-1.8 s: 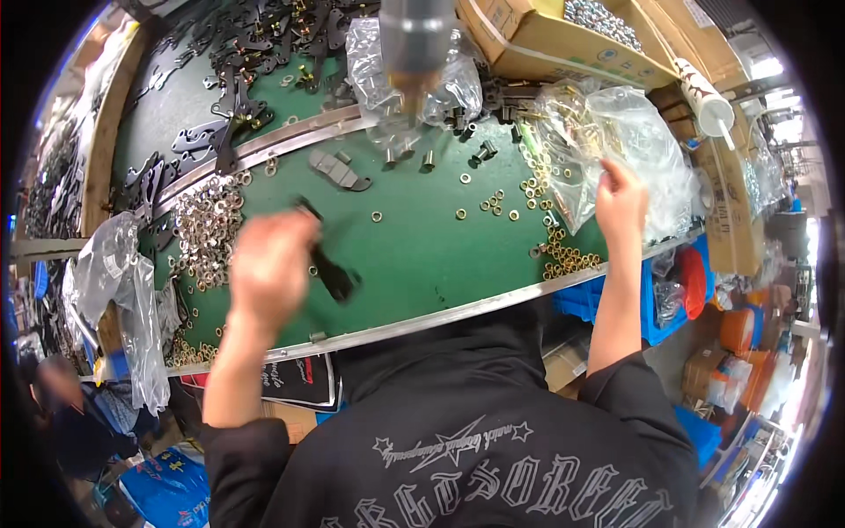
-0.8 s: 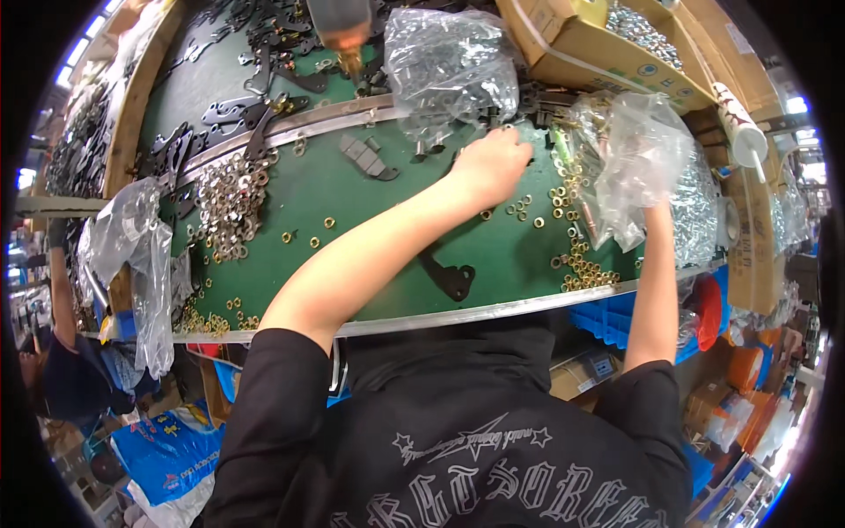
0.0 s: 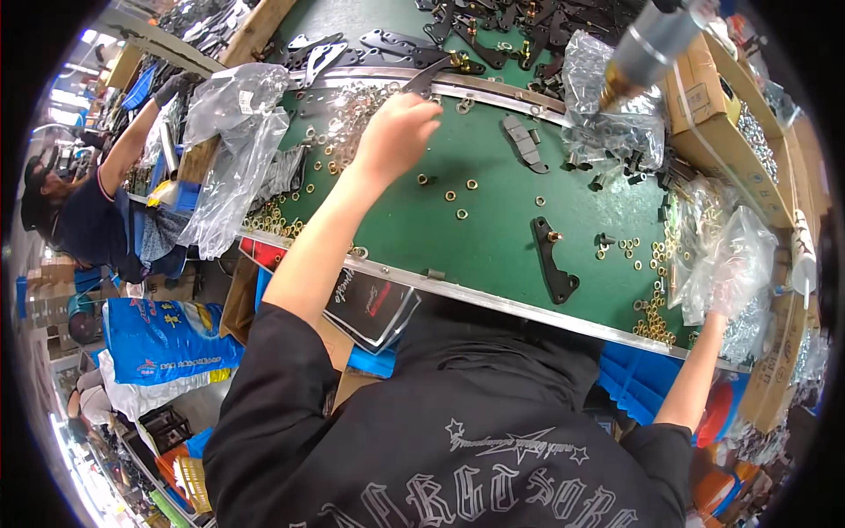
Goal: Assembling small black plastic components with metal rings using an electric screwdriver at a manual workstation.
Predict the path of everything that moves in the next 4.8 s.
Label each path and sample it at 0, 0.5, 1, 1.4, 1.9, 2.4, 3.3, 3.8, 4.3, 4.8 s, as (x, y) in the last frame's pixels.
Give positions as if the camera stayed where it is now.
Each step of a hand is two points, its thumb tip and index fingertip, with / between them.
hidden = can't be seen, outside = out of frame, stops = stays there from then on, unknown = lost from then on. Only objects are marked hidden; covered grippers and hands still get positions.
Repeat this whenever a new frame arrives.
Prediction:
black curved bracket: (551, 261) (551, 261) (551, 261) (551, 261) (551, 261) (551, 261) (551, 261) (557, 281) (588, 237) (586, 308)
brass threaded pin: hidden (725, 342) (606, 288) (592, 297) (578, 285) (574, 298) (577, 302) (603, 300) (606, 286) (595, 312)
silver washer: hidden hidden hidden hidden (565, 283) (573, 297) (582, 304) (602, 301) (606, 286) hidden
left hand: (435, 125)/(432, 117) (465, 109)/(456, 100) (451, 117)/(452, 114) (469, 145)/(476, 136) (554, 268)/(561, 258) (564, 289)/(565, 280) (570, 314)/(583, 291) (548, 282)/(566, 265) (588, 241)/(577, 232) (597, 290)/(587, 307)
right hand: (727, 257)/(736, 249) (745, 338)/(746, 325) (615, 297)/(622, 273) (588, 303)/(598, 283) (577, 291)/(578, 275) (593, 294)/(574, 289) (586, 307)/(574, 296) (616, 300)/(599, 293) (616, 288)/(604, 278) (619, 309)/(595, 309)

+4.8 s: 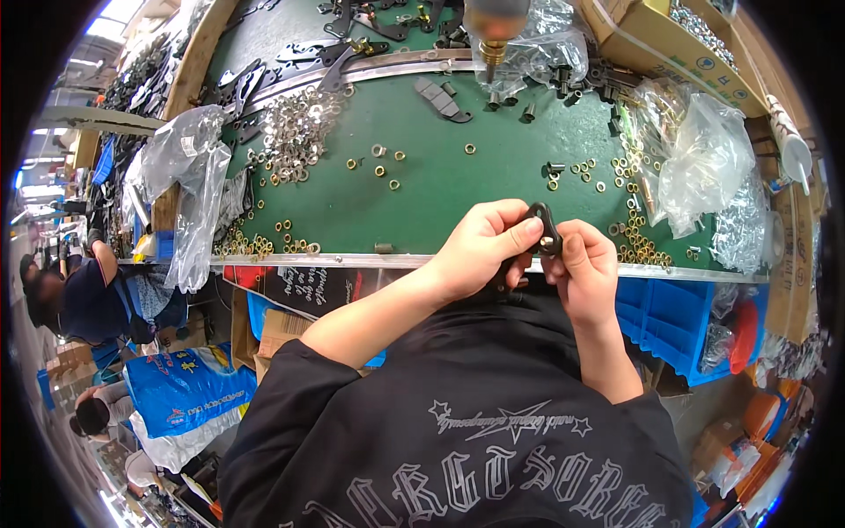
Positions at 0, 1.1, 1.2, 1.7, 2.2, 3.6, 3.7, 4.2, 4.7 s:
black curved bracket: (531, 240) (493, 238) (493, 235) (478, 237) (465, 237) (464, 217) stops
brass threaded pin: (548, 243) (523, 237) (522, 233) (508, 231) (500, 234) (485, 187) (485, 188) (486, 184) hidden
short black bolt: (554, 169) (554, 169) (554, 169) (554, 169) (554, 169) (554, 169) (554, 169) (556, 167) (492, 185)
left hand: (538, 218)/(537, 240) (493, 212)/(506, 236) (491, 210)/(503, 234) (483, 205)/(493, 232) (460, 210)/(480, 230) (475, 180)/(467, 190) stops
right hand: (573, 232)/(549, 240) (528, 242)/(525, 227) (525, 240)/(519, 225) (511, 237)/(514, 214) (503, 236)/(498, 215) (495, 198)/(490, 184) (495, 205)/(490, 193) (562, 165)/(559, 150) (499, 191)/(493, 176)

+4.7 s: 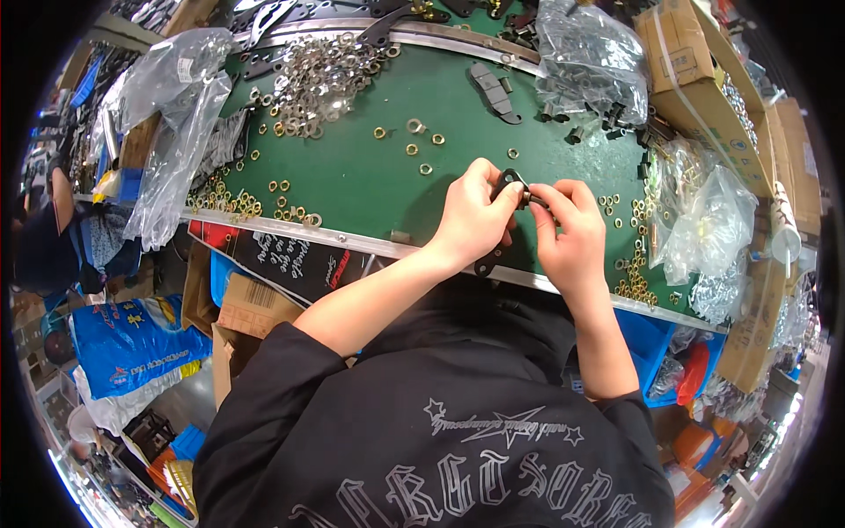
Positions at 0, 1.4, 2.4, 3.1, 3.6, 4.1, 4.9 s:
silver pneumatic screwdriver: hidden (711, 197) (668, 158) outside stops
black curved bracket: (500, 218) (502, 219) (507, 216) (257, 175) hidden hidden hidden
left hand: (519, 185)/(504, 193) (522, 186)/(506, 190) (531, 180)/(519, 186) (231, 144)/(245, 151) (145, 35)/(140, 31) (398, 12)/(388, 12) (498, 193)/(476, 194)
right hand: (539, 206)/(539, 190) (633, 191)/(692, 98) (562, 162)/(622, 77) (624, 194)/(661, 164) (572, 207)/(594, 181) (557, 210)/(566, 190) (715, 264)/(751, 263)

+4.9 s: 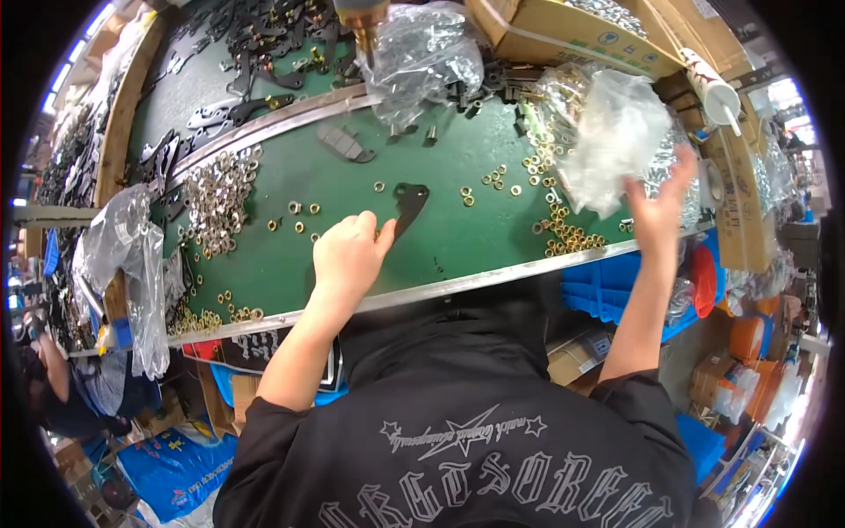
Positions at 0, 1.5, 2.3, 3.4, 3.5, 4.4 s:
clear plastic bag of brass pins: (614, 135) (634, 114) (660, 110) outside stops
handful of brass pins: hidden (547, 87) (546, 136) (590, 153) stops
left hand: (387, 226)/(368, 236) (502, 45)/(542, 54) (614, 33)/(615, 34) (431, 249)/(441, 240) (401, 257)/(406, 249) (245, 174)/(243, 166)
right hand: (639, 173)/(678, 147) (656, 176)/(640, 142) (559, 107)/(535, 98) (608, 167)/(603, 155) (604, 171)/(599, 161) (609, 178)/(600, 168)

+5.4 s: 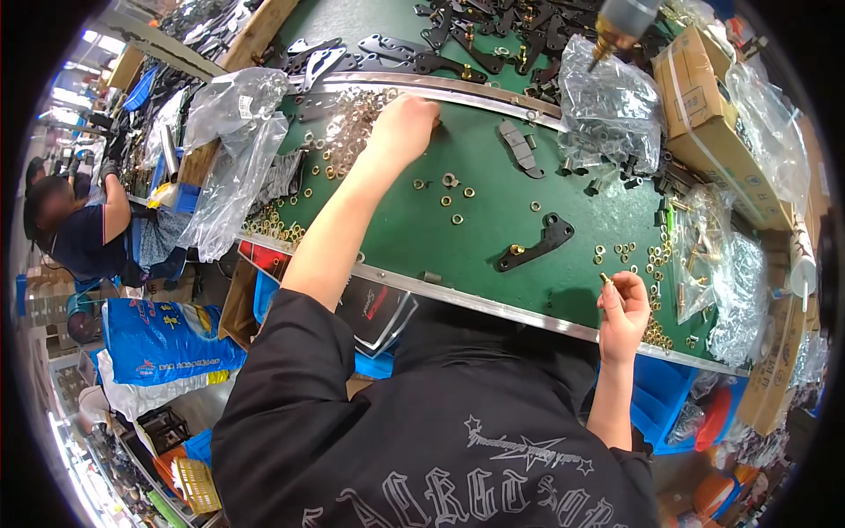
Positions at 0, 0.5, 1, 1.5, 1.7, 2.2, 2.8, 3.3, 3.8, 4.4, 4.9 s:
black curved bracket: (539, 244) (539, 244) (539, 244) (539, 244) (539, 244) (562, 240) (558, 275) (567, 292) (554, 303) (541, 300) (524, 271)
brass threaded pin: (610, 284) (589, 277) (599, 287) (595, 285) (593, 294) (609, 280) (592, 279) (594, 290) (577, 296) (578, 298) (547, 263)
silver washer: hidden (567, 242) (583, 265) (595, 282) (600, 281) (609, 280) hidden hidden hidden hidden hidden
left hand: (433, 120)/(431, 116) (558, 232)/(568, 217) (567, 271)/(585, 248) (561, 301)/(574, 288) (585, 295)/(598, 278) (565, 264)/(571, 226) (572, 261)/(566, 274) (583, 271)/(583, 290) (561, 274)/(568, 300) (551, 274)/(562, 288) (539, 253)/(540, 267)
right hand: (608, 286)/(614, 276) (573, 272)/(593, 256) (583, 285)/(602, 273) (615, 289)/(597, 272) (610, 298)/(589, 280) (615, 288)/(594, 279) (596, 287)/(585, 263) (616, 289)/(591, 292) (584, 301)/(586, 289) (592, 299)/(581, 282) (555, 276)/(555, 256)

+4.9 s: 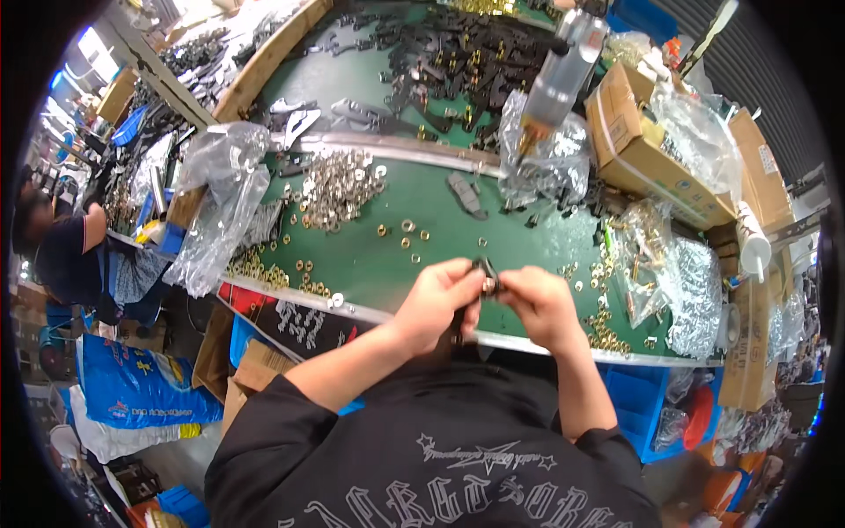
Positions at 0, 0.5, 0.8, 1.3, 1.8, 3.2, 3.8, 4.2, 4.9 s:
silver pneumatic screwdriver: (560, 82) (560, 82) (560, 82) (560, 82) (560, 82) (560, 82) (580, 201) (573, 208) (562, 176)
black curved bracket: (473, 293) (463, 274) (467, 269) (472, 279) (474, 272) (472, 281) (471, 281) (474, 281) (477, 269)
brass threaded pin: (492, 285) (481, 253) (481, 258) (488, 258) hidden hidden hidden hidden hidden
short black bolt: hidden hidden (531, 224) (542, 228) (489, 256) stops
left hand: (483, 274)/(486, 288) (474, 246)/(466, 254) (473, 251)/(462, 259) (480, 251)/(468, 260) (482, 250)/(468, 259) (482, 250)/(469, 259) (481, 256)/(466, 261) (483, 254)/(468, 258) (484, 246)/(471, 254)
right hand: (501, 296)/(499, 279) (485, 265)/(481, 257) (486, 277)/(481, 274) (542, 234)/(548, 224) (496, 263)/(494, 244) (554, 139)/(582, 108) (516, 227)/(553, 154) (507, 230)/(551, 163) (497, 211)/(549, 154)

